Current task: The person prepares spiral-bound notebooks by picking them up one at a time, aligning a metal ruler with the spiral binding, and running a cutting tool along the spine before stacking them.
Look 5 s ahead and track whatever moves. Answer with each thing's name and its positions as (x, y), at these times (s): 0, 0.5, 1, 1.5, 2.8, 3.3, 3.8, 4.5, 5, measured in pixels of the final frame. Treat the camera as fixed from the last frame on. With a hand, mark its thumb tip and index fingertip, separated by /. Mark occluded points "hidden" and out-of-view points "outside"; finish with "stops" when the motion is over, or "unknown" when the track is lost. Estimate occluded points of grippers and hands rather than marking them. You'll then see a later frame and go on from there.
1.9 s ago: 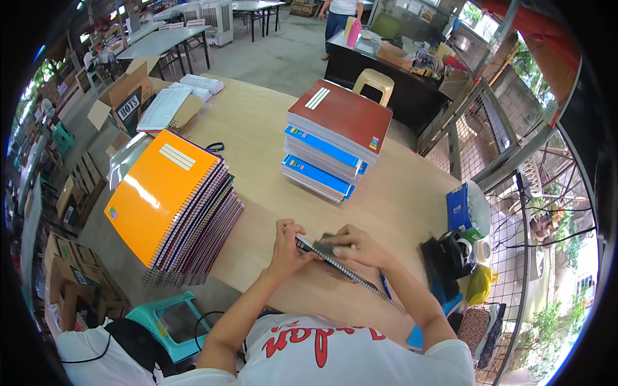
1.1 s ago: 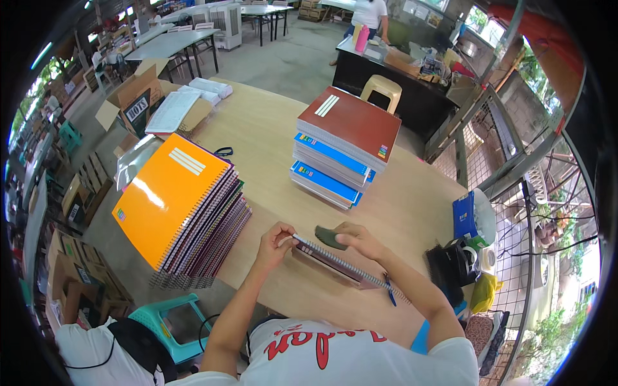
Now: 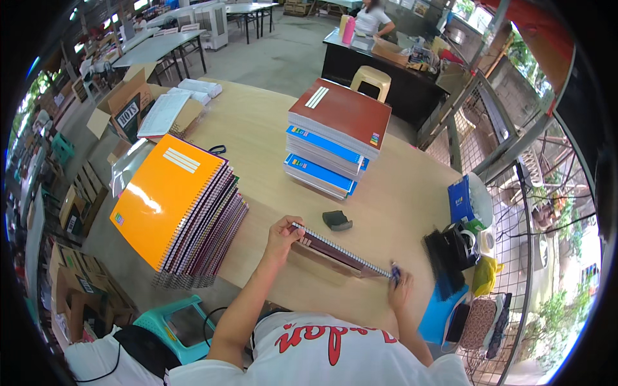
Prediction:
purple spiral notebook: (336, 255) (338, 256) (341, 256) (351, 241) (389, 224) stops
red-brown notebook: (340, 114) (340, 114) (340, 114) (340, 114) (325, 209) (289, 226) (321, 241) (327, 246) (338, 244)
blue-handled cutting pliers: (395, 274) (306, 218) (312, 227) (380, 239) (413, 239) stops
left hand: (305, 232)/(301, 223) (307, 231)/(303, 214) (309, 233)/(299, 208) (317, 211)/(310, 183) (283, 193)/(282, 179) (266, 221)/(264, 209) (289, 247)/(282, 224) (350, 257)/(360, 246) (383, 257)/(376, 250)
right hand: (393, 279)/(405, 267) (325, 217)/(315, 209) (322, 237)/(323, 224) (375, 249)/(382, 224) (368, 236)/(366, 216) (328, 247)/(327, 237) (348, 266)/(355, 247) (368, 262)/(374, 247) (436, 260)/(441, 254)

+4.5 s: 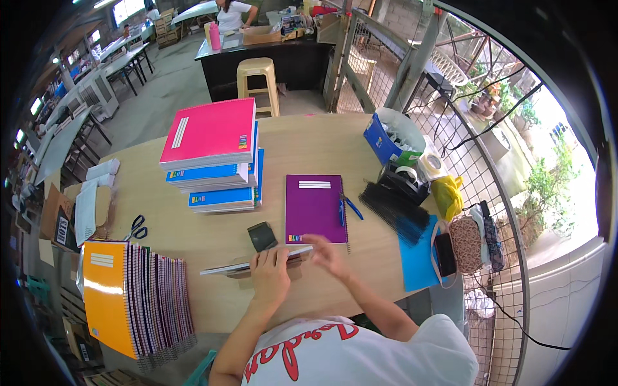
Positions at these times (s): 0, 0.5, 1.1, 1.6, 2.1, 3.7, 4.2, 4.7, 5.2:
dark green rubber pad: (262, 236) (262, 236) (262, 236) (262, 236) (262, 236) (327, 250) (313, 253) (303, 256) (289, 264)
black spiral binding coil: hidden hidden (323, 243) (350, 245) (363, 247) (346, 255) (340, 270) (327, 285) (315, 283)
left hand: (286, 261)/(289, 247) (316, 247)/(305, 244) (306, 255)/(308, 249) (307, 275)/(313, 267) (312, 267)/(313, 261) (306, 267)/(299, 261) (305, 277)/(292, 251) (279, 281)/(266, 268) (281, 280)/(262, 260)
right hand: (314, 253)/(312, 236) (389, 211)/(391, 204) (332, 242)/(323, 235) (333, 265)/(325, 264) (329, 268)/(325, 261) (335, 260)/(317, 253) (322, 261)/(309, 250) (310, 272)/(296, 258) (298, 276)/(281, 264)

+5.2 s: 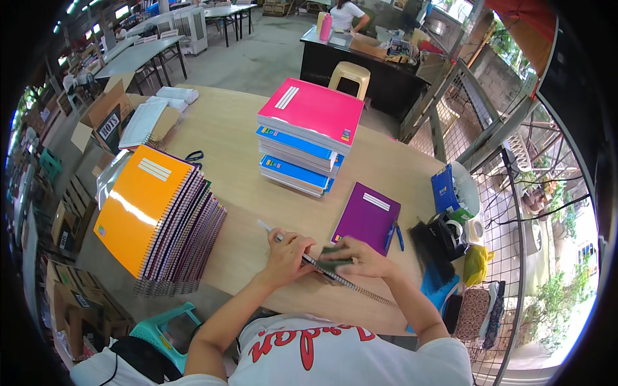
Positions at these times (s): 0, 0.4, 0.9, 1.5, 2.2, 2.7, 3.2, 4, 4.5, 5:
red-brown notebook: (301, 256) (302, 254) (306, 256) (302, 253) (300, 249) (307, 259) (310, 263) (320, 265) (325, 276) (216, 153)
dark green rubber pad: (334, 258) (329, 254) (318, 236) (299, 234) (292, 222) (307, 231) stops
blue-handled cutting pliers: (395, 234) (395, 234) (395, 234) (395, 234) (395, 234) (398, 234) (373, 209) (295, 226) (409, 243) (408, 273)
black spiral binding coil: (350, 284) (336, 276) (322, 271) (316, 263) (316, 259) (329, 270) (328, 271) (336, 267) (342, 279) (163, 71)
left hand: (318, 269)/(313, 244) (297, 248)/(278, 223) (298, 249)/(279, 222) (298, 252)/(275, 214) (277, 230)/(267, 207) (287, 238)/(282, 234) (285, 241)/(284, 235) (293, 238)/(290, 217) (325, 263)/(333, 249) (142, 121)/(141, 107)
right hand: (339, 271)/(327, 255) (336, 266)/(322, 252) (325, 247)/(318, 230) (306, 238)/(298, 226) (293, 233)/(292, 220) (394, 238)/(410, 235) (370, 220)/(375, 202) (311, 236)/(304, 222) (402, 247)/(410, 240) (403, 275)/(416, 269)

